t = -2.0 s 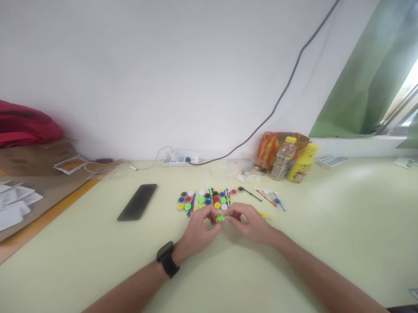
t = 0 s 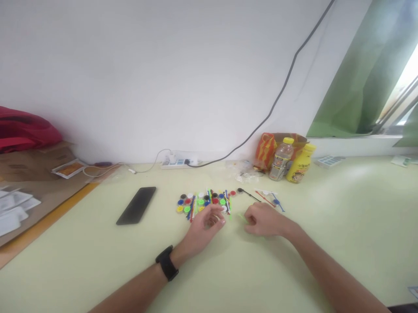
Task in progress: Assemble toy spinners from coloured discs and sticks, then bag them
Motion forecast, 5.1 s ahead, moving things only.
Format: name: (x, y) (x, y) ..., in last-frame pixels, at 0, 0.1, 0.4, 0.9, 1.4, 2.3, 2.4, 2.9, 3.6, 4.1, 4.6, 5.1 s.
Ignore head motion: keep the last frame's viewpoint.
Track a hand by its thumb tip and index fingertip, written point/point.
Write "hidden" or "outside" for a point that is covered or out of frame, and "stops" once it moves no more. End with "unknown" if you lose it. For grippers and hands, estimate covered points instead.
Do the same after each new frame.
green spinner (disc on stick): (246, 218) (248, 213) (254, 212) (265, 210) stops
red stick: (264, 197) (264, 197) (264, 197) (264, 197) (260, 188) hidden hidden hidden (229, 221) (227, 216) stops
red disc: (233, 193) (233, 193) (233, 193) (233, 193) (233, 193) (233, 193) (234, 195) (240, 199) (226, 217) (223, 216) stops
left hand: (226, 219)/(225, 212) (226, 220)/(225, 213) (226, 221)/(226, 216) (227, 222)/(227, 219) (227, 222)/(227, 221) (227, 225)/(227, 226) (227, 225)/(227, 226) (227, 224)/(227, 224) (228, 220)/(230, 216) stops
right hand: (252, 228)/(260, 226) (256, 222)/(261, 220) (263, 204)/(264, 203) (267, 199)/(267, 202) (263, 192)/(263, 196) (241, 204)/(234, 194) (241, 204)/(234, 195) (241, 201)/(240, 203) (227, 222)/(226, 222) (228, 221)/(221, 217) (233, 213)/(227, 219) (228, 218)/(222, 220)

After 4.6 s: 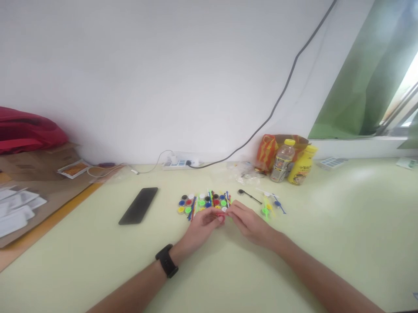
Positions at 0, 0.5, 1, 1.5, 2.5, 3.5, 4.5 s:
red stick: (224, 214) (226, 217) (225, 220) (227, 221) (222, 235) (223, 235) hidden
red disc: (221, 215) (221, 216) (222, 220) (223, 222) stops
left hand: (226, 218)/(227, 216) (227, 220)/(228, 217) (227, 221)/(229, 220) (228, 222)/(230, 222) (231, 224)/(233, 226) (231, 225)/(234, 224) (231, 227)/(235, 222)
right hand: (233, 214)/(228, 220) (229, 219)/(222, 221) (229, 221)/(223, 223) (228, 222)/(221, 223) (230, 225)/(222, 228) (231, 227)/(224, 229) (233, 229)/(225, 227)

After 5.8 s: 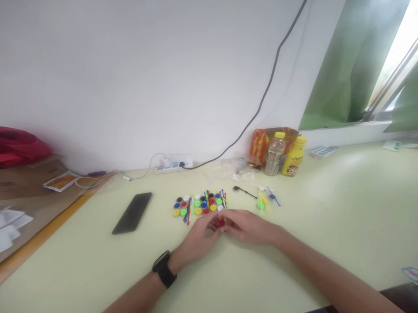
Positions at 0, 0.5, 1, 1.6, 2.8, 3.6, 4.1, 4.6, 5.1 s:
right hand: (229, 229)/(223, 228) (229, 229)/(223, 227) (229, 229)/(223, 228) (231, 229)/(222, 227) (226, 225)/(222, 229) (221, 223)/(221, 223) (221, 222)/(222, 223) (223, 224)/(223, 224) (227, 228)/(226, 229)

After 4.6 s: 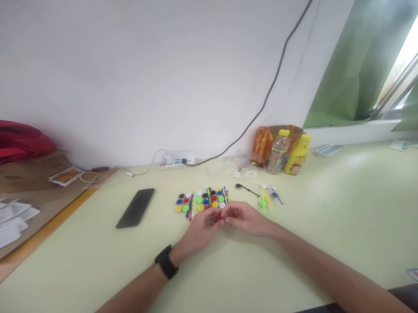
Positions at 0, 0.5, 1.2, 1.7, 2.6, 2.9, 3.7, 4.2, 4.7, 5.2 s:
left hand: (227, 221)/(231, 218) (229, 224)/(232, 223) stops
right hand: (224, 221)/(224, 221) (229, 225)/(228, 225) (229, 229)/(229, 226) (228, 228)/(229, 227) (230, 228)/(230, 227) (232, 224)/(230, 226) (229, 226)/(229, 226) (230, 228)/(230, 226) stops

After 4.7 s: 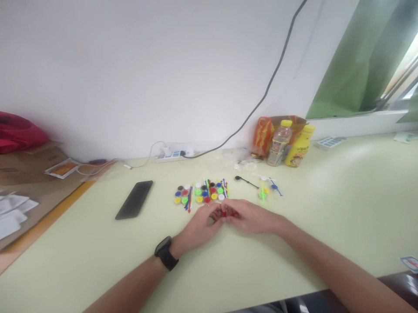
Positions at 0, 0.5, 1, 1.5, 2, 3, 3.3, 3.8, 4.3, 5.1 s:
red stick: hidden hidden hidden hidden (228, 214) (221, 210) (217, 213) (216, 208) (219, 214) (242, 174)
red disc: (223, 214) (223, 214) (224, 214) (224, 214) (225, 213) (219, 210) (218, 208) (217, 208) (219, 214) (245, 174)
left hand: (226, 219)/(229, 218) (226, 219)/(229, 218) (227, 219)/(229, 218) (227, 219)/(229, 219) (227, 219)/(230, 218) (224, 211)/(227, 206) (220, 203)/(225, 205) (225, 211)/(227, 209) (225, 214)/(220, 215) (224, 212)/(226, 209)
right hand: (229, 219)/(227, 219) (230, 220)/(229, 219) (231, 219)/(230, 219) (232, 219)/(232, 219) (234, 219)/(229, 218) (229, 209)/(224, 210) (229, 207)/(221, 203) (224, 210)/(219, 205) (224, 216)/(218, 209) (252, 172)/(249, 171)

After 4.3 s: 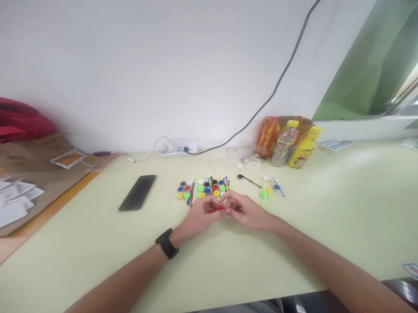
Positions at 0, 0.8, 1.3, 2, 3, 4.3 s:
red stick: (221, 210) (245, 172) hidden hidden hidden (261, 174)
red disc: (221, 210) (249, 173) hidden hidden hidden (260, 176)
black stick: (252, 182) (252, 182) (248, 178) (248, 172) (246, 176) (236, 171)
left hand: (226, 211)/(222, 212) (226, 209)/(227, 206) (227, 211)/(226, 214) stops
right hand: (226, 213)/(220, 206) (255, 171)/(252, 170) (253, 182)/(252, 184) (257, 175)/(255, 178) (251, 176)/(250, 179) (246, 183)/(237, 178)

